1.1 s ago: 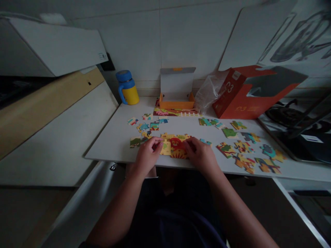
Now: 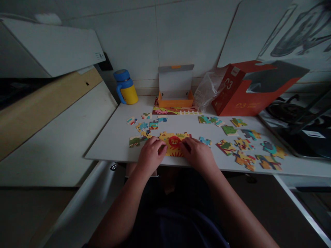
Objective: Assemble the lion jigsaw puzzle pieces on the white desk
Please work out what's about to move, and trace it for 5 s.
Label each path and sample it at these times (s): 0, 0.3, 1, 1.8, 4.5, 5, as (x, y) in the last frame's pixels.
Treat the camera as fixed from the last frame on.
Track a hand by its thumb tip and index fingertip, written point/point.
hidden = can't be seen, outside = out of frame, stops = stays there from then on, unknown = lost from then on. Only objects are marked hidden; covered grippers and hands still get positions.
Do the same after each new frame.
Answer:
green and yellow puzzle piece: (238, 122) (238, 122) (238, 122) (238, 122) hidden (167, 144)
left hand: (165, 146)/(166, 147) (167, 148)/(170, 147) (134, 144)/(135, 141) (147, 139)/(149, 139) (160, 146)/(161, 149) (162, 148)/(163, 140)

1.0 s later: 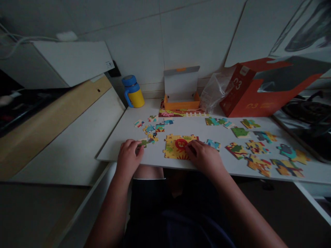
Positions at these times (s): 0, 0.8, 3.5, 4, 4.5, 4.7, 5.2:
green and yellow puzzle piece: (250, 124) (250, 124) hidden (173, 147) (167, 148) (166, 149) (164, 150)
left hand: (142, 146)/(142, 143) (154, 142)/(156, 141) (166, 149)/(168, 152) (169, 151)/(169, 143) (165, 145)/(165, 142) (164, 144)/(164, 144) (166, 148)/(165, 148)

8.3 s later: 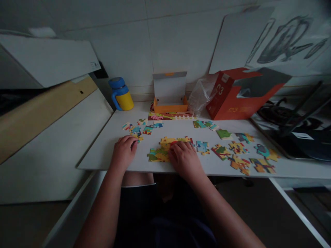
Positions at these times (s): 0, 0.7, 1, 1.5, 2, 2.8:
left hand: (136, 142)/(138, 141) (137, 142)/(138, 141) (137, 142)/(138, 141) (137, 142)/(138, 141) (146, 136)/(147, 135) (149, 140)/(151, 129)

